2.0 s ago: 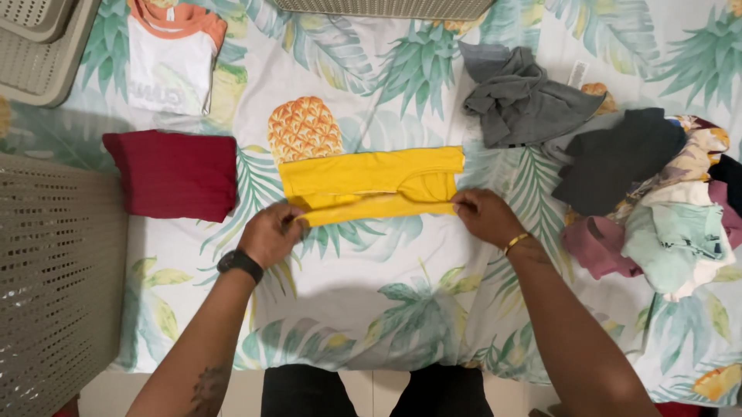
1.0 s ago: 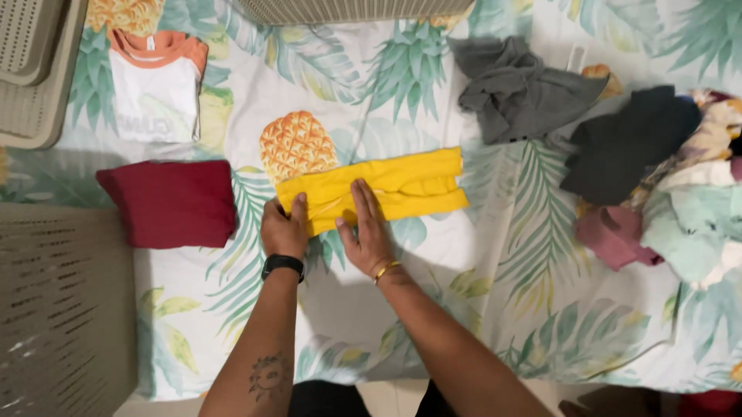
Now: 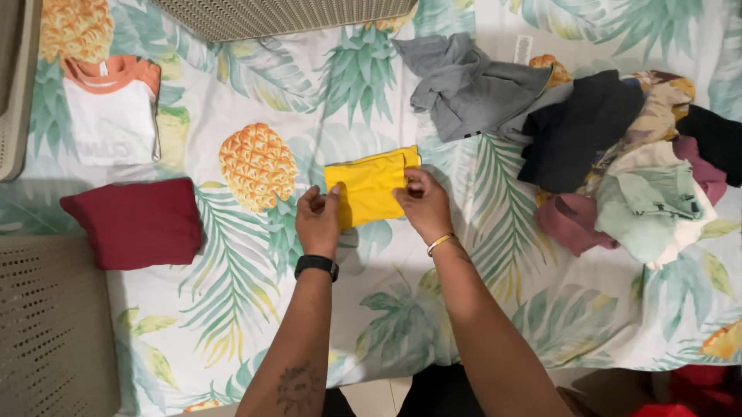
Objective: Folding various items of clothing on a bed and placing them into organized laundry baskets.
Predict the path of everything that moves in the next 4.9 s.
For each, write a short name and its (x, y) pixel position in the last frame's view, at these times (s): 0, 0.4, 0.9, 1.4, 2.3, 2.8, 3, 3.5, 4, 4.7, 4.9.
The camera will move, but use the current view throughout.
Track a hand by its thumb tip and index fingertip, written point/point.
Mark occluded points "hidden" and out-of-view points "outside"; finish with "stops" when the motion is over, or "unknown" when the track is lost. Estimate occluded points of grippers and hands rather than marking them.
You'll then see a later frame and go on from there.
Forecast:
yellow shirt: (371, 186) (377, 194) (364, 202) (253, 213) (117, 98) (55, 119) (35, 121) (59, 120) (54, 107) (103, 133) (98, 122)
white shirt with orange sleeves: (112, 110) (112, 110) (112, 110) (112, 110) (112, 110) (112, 110) (112, 110) (112, 110) (112, 116) (150, 124) (159, 120)
left hand: (336, 191)/(319, 191) (354, 189)/(346, 196) (390, 262)/(391, 236) (236, 226)/(233, 200) (96, 144)/(75, 131) (28, 158)/(26, 151) (135, 136)/(80, 105) (44, 142)/(1, 167) (53, 124)/(45, 115) (33, 95)/outside (113, 113)/(56, 94)
right hand: (396, 191)/(407, 174) (421, 191)/(432, 173) (427, 192)/(377, 196) (296, 212)/(273, 195) (165, 120)/(176, 100) (438, 115)/(442, 95) (437, 127)/(454, 98) (421, 134)/(447, 100) (423, 133)/(451, 102) (430, 136)/(457, 105) (433, 139)/(455, 107)

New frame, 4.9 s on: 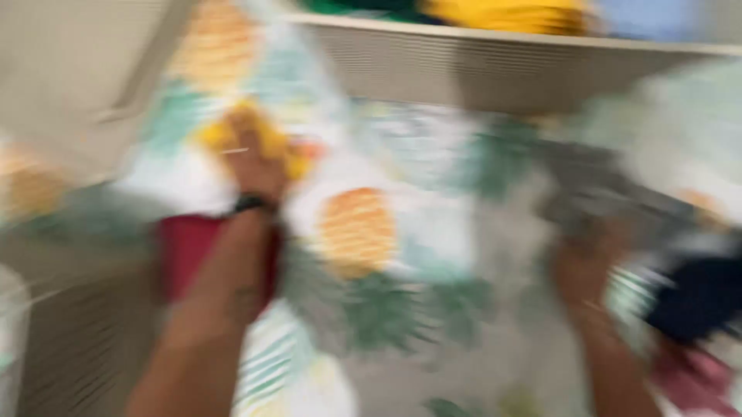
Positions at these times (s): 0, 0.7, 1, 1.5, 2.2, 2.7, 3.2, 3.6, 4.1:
yellow shirt: (253, 141) (257, 163) stops
white shirt with orange sleeves: (305, 152) (310, 184) stops
gray T-shirt: (609, 197) (633, 219) (540, 304) (501, 335) outside (460, 342) outside (445, 302) (441, 300)
left hand: (266, 134)/(224, 105) (520, 280)/(538, 224) (522, 302)/(514, 281) (491, 308)/(494, 281) (541, 401)/(525, 351) (353, 330)/(346, 312) (333, 329)/(332, 310) (370, 224)/(371, 215) (390, 206)/(381, 202)
right hand: (564, 242)/(601, 217) (567, 240)/(582, 223) (556, 294)/(558, 266) (534, 333)/(534, 319) outside/(675, 390) (656, 372)/(647, 347) (625, 378)/(612, 352) (535, 247)/(538, 235) (530, 236)/(533, 231)

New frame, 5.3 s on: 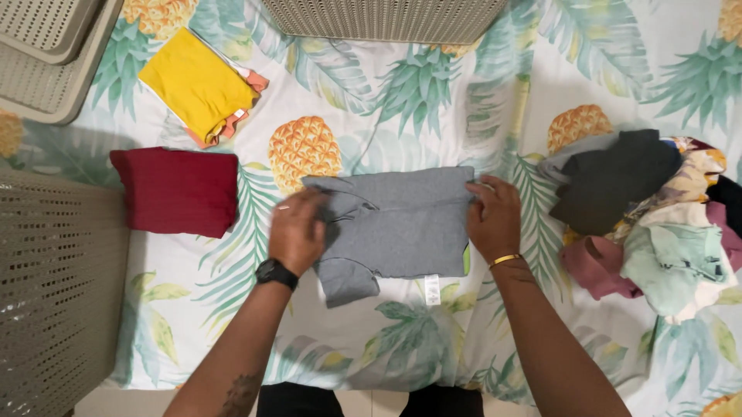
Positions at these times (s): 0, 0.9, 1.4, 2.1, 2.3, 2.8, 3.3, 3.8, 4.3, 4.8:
gray T-shirt: (392, 227) (386, 222) (395, 228) (391, 199) (387, 196) (382, 200) (389, 203) (349, 203) (344, 202) (322, 170)
left hand: (312, 219)/(318, 195) (307, 175)/(294, 137) (356, 298)/(349, 267) (322, 230)/(324, 215) (327, 200)/(318, 194) (316, 215)/(308, 189) (416, 199)/(409, 184) (350, 203)/(332, 190) (327, 217)/(311, 186) (327, 210)/(330, 189)
right hand: (478, 203)/(469, 186) (447, 169)/(454, 142) (454, 272)/(455, 249) (473, 224)/(467, 218) (463, 200)/(461, 196) (447, 210)/(471, 204) (442, 207)/(450, 203) (332, 252)/(335, 225) (384, 193)/(388, 183) (324, 182)/(327, 174)

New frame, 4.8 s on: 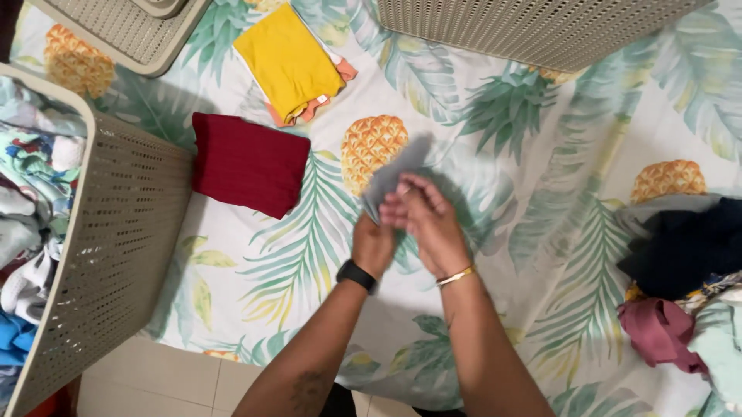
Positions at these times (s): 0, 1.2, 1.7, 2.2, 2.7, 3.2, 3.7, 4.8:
gray T-shirt: (394, 176) (273, 65) (299, 57) stops
navy T-shirt: (686, 248) (686, 248) (739, 257) outside (490, 191) (557, 261) (487, 225) (478, 218)
left hand: (395, 219)/(399, 198) (329, 108)/(331, 93) (531, 264)/(544, 248) outside (517, 123)/(522, 131) (540, 282)/(579, 138) (452, 195)/(452, 181) (457, 180)/(452, 181)
right hand: (404, 192)/(405, 183) (455, 190)/(456, 181) (717, 269)/(730, 266) outside (510, 220)/(497, 209) (518, 242)/(508, 228) (585, 211)/(577, 203) (535, 275)/(527, 264)

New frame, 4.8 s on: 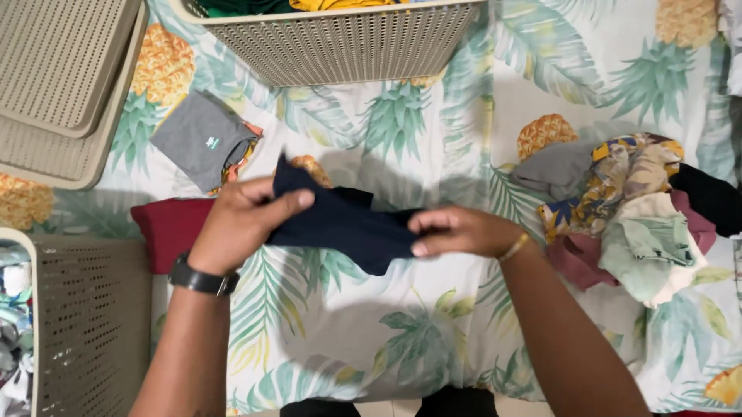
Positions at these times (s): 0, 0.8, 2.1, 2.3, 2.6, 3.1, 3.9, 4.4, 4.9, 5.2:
navy T-shirt: (342, 222) (290, 131) (379, 243) (379, 225) (382, 215) (378, 212) (388, 214) (381, 202) stops
left hand: (307, 200)/(309, 201) (177, 104)/(172, 85) (291, 182)/(281, 185) (289, 166)/(273, 162) (287, 153)/(274, 134) (332, 303)/(315, 273) (320, 321)/(326, 305) (302, 276)/(300, 265) (305, 238)/(294, 220) (295, 235)/(288, 220)
right hand: (414, 252)/(410, 245) (490, 144)/(490, 129) (453, 175)/(460, 167) (450, 153)/(458, 146) (457, 142)/(464, 135) (440, 293)/(440, 273) (504, 266)/(498, 260) (492, 243)/(491, 237) (477, 206)/(477, 198) (480, 210)/(478, 205)

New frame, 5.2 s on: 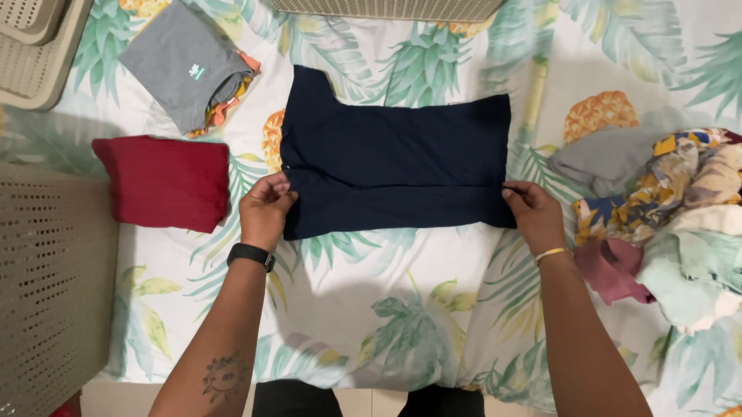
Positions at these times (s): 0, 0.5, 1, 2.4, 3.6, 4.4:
navy T-shirt: (398, 166) (396, 174) (400, 173) (402, 192) (353, 192) (343, 188)
left hand: (292, 196)/(286, 178) (289, 189)/(292, 177) (308, 91)/(294, 78) (343, 226)/(346, 192) (357, 188)/(361, 202) (339, 226)/(327, 180)
right hand: (505, 193)/(503, 188) (504, 200)/(504, 196) (495, 120)/(497, 103) (508, 150)/(508, 127) (342, 211)/(350, 179) (389, 176)/(403, 177)

